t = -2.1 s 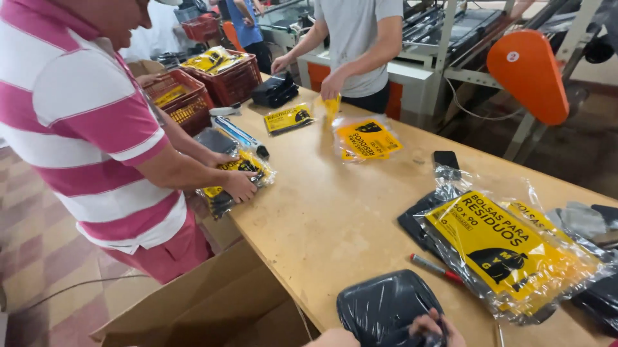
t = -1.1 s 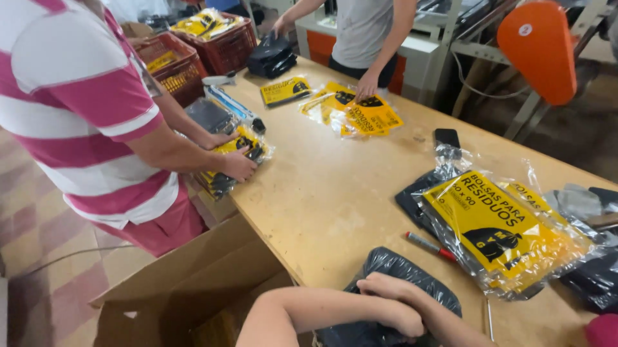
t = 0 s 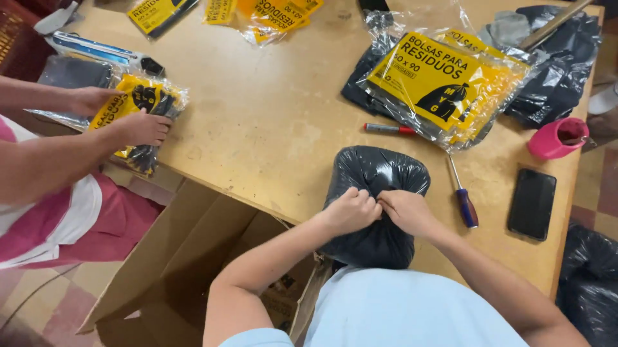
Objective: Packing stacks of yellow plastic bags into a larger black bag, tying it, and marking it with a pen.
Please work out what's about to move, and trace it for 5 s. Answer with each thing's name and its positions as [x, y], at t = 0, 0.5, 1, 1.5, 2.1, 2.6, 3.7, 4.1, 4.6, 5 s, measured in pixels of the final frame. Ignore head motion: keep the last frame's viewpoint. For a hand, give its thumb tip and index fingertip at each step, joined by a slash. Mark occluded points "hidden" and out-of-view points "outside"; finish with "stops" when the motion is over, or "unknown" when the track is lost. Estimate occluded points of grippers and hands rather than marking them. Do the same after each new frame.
filled black plastic bag: [375, 204] [368, 206] [368, 198] [366, 204] [360, 209] [365, 207] [369, 198] [370, 199] [371, 205] [370, 204]
left hand: [380, 211]/[369, 212] [363, 181]/[376, 173] [372, 198]/[376, 189] [369, 198]/[371, 200] [366, 208]/[362, 210] [360, 212]/[350, 216] [355, 216]/[340, 227] [358, 230]/[348, 232] [380, 187]/[373, 177] [370, 210]/[382, 197]
right hand: [377, 202]/[386, 208] [377, 200]/[387, 208] [380, 197]/[376, 197] [376, 199]/[376, 199] [372, 201]/[374, 202] [377, 201]/[378, 203] [385, 200]/[403, 195] [385, 191]/[398, 199] [374, 204]/[371, 208] [372, 207]/[374, 209]

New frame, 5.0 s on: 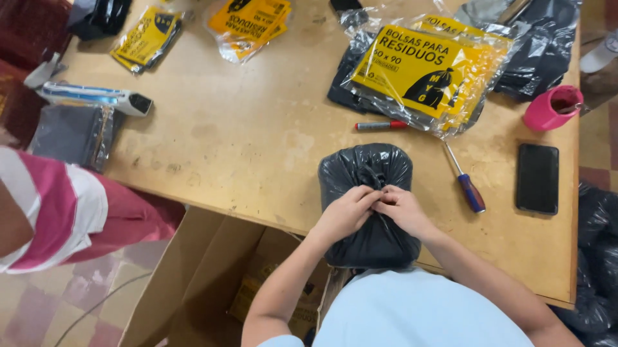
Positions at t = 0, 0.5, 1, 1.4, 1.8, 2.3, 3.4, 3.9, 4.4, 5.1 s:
filled black plastic bag: [369, 204] [366, 207] [364, 207] [364, 209] [368, 211] [374, 208] [366, 234] [368, 224] [368, 215] [369, 217]
red-capped marker pen: [381, 125] [381, 125] [381, 125] [381, 125] [381, 125] [381, 125] [423, 270] [397, 306] [380, 291] [428, 282]
left hand: [370, 210]/[380, 196] [367, 207]/[369, 207] [363, 218]/[376, 198] [362, 204]/[363, 196] [357, 180]/[354, 185] [346, 181]/[348, 176] [395, 312]/[380, 303] [383, 262]/[375, 257] [380, 244]/[379, 233] [387, 263]/[381, 251]
right hand: [372, 206]/[375, 208] [369, 214]/[374, 212] [369, 213]/[377, 212] [368, 209]/[375, 211] [379, 232]/[392, 233] [398, 182]/[406, 180] [406, 281]/[402, 281] [384, 313]/[388, 298] [369, 290]/[372, 283] [409, 290]/[411, 280]

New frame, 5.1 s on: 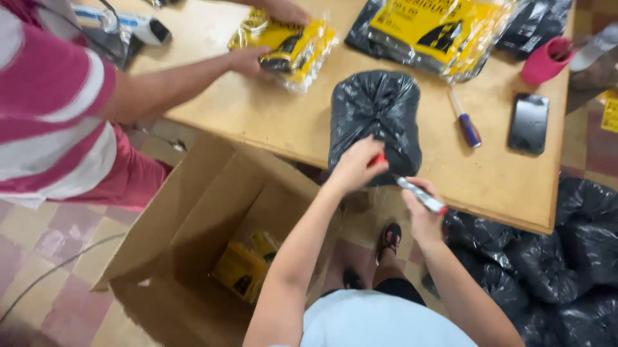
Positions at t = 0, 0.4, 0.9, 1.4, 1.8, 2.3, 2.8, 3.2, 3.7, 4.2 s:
filled black plastic bag: [376, 125] [377, 127] [377, 127] [380, 118] [379, 124] [376, 124] [410, 190] [507, 309] outside outside
red-capped marker pen: [421, 196] [430, 180] [417, 181] [439, 117] [418, 99] [428, 109] stops
left hand: [388, 166]/[383, 158] [396, 198]/[396, 187] [380, 169]/[380, 178] [381, 123]/[379, 107] [366, 123]/[367, 100] [367, 114]/[357, 123] [404, 166]/[402, 169] [507, 297]/[492, 298] outside outside
right hand: [405, 192]/[408, 182] [415, 185]/[416, 176] [398, 180]/[397, 179] [430, 110]/[438, 125] [419, 98]/[430, 104] [382, 126]/[388, 131] [429, 183]/[433, 203] [524, 322]/outside outside outside

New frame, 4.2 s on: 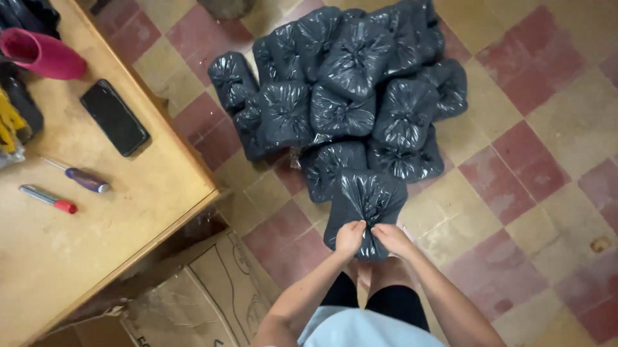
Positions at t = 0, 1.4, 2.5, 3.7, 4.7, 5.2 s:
filled black plastic bag: [367, 212] [346, 169] hidden hidden hidden hidden
stack of yellow bag packs: [12, 120] [12, 120] [12, 120] outside outside outside
left hand: [365, 220]/[366, 228] [336, 182]/[338, 189] [123, 286]/[125, 295] outside outside outside
right hand: [371, 227]/[373, 235] [370, 186]/[375, 187] [86, 257]/[93, 260] outside outside outside

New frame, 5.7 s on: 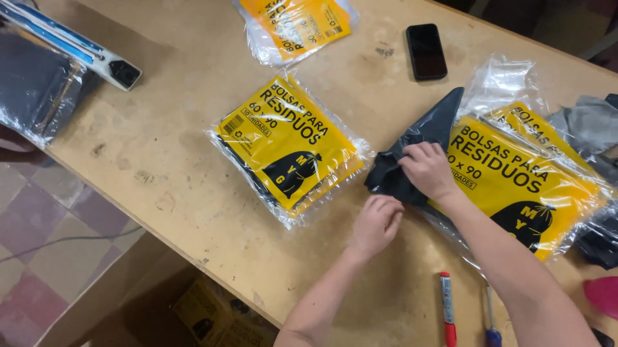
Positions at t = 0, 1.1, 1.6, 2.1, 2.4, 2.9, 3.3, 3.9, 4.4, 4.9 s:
empty black plastic bag: [415, 149] [492, 103] [474, 171] [462, 214] [411, 260] [336, 264] [322, 267] [326, 280] [304, 272] [293, 273]
left hand: [400, 213]/[402, 209] [481, 204]/[454, 169] [440, 188]/[431, 169] [274, 247]/[281, 239] [201, 245]/[204, 236] [243, 220]/[239, 216] [249, 212]/[246, 207] [276, 255]/[266, 245] outside outside
right hand: [402, 161]/[405, 163] [587, 28]/[605, 50] unknown

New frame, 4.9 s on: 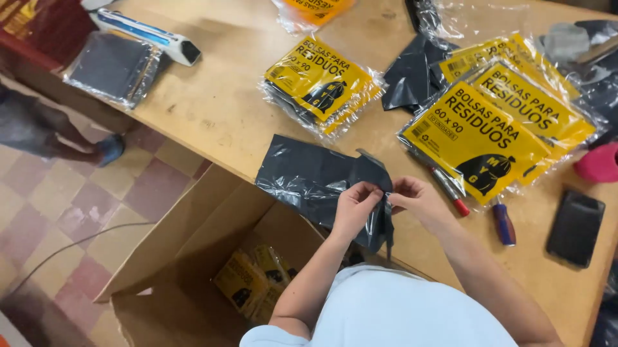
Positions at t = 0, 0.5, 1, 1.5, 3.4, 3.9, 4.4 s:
empty black plastic bag: [326, 188] [350, 192] [441, 213] [455, 234] [321, 193] [345, 177] [333, 205]
left hand: [381, 192]/[381, 194] [387, 194]/[388, 196] [314, 193]/[311, 201] [427, 204]/[426, 197] [198, 165]/[199, 147] [248, 182]/[253, 166] [256, 157]/[276, 180]
right hand: [386, 198]/[387, 190] [417, 201]/[421, 199] [596, 135]/[586, 136] [432, 269]/[423, 220] unknown

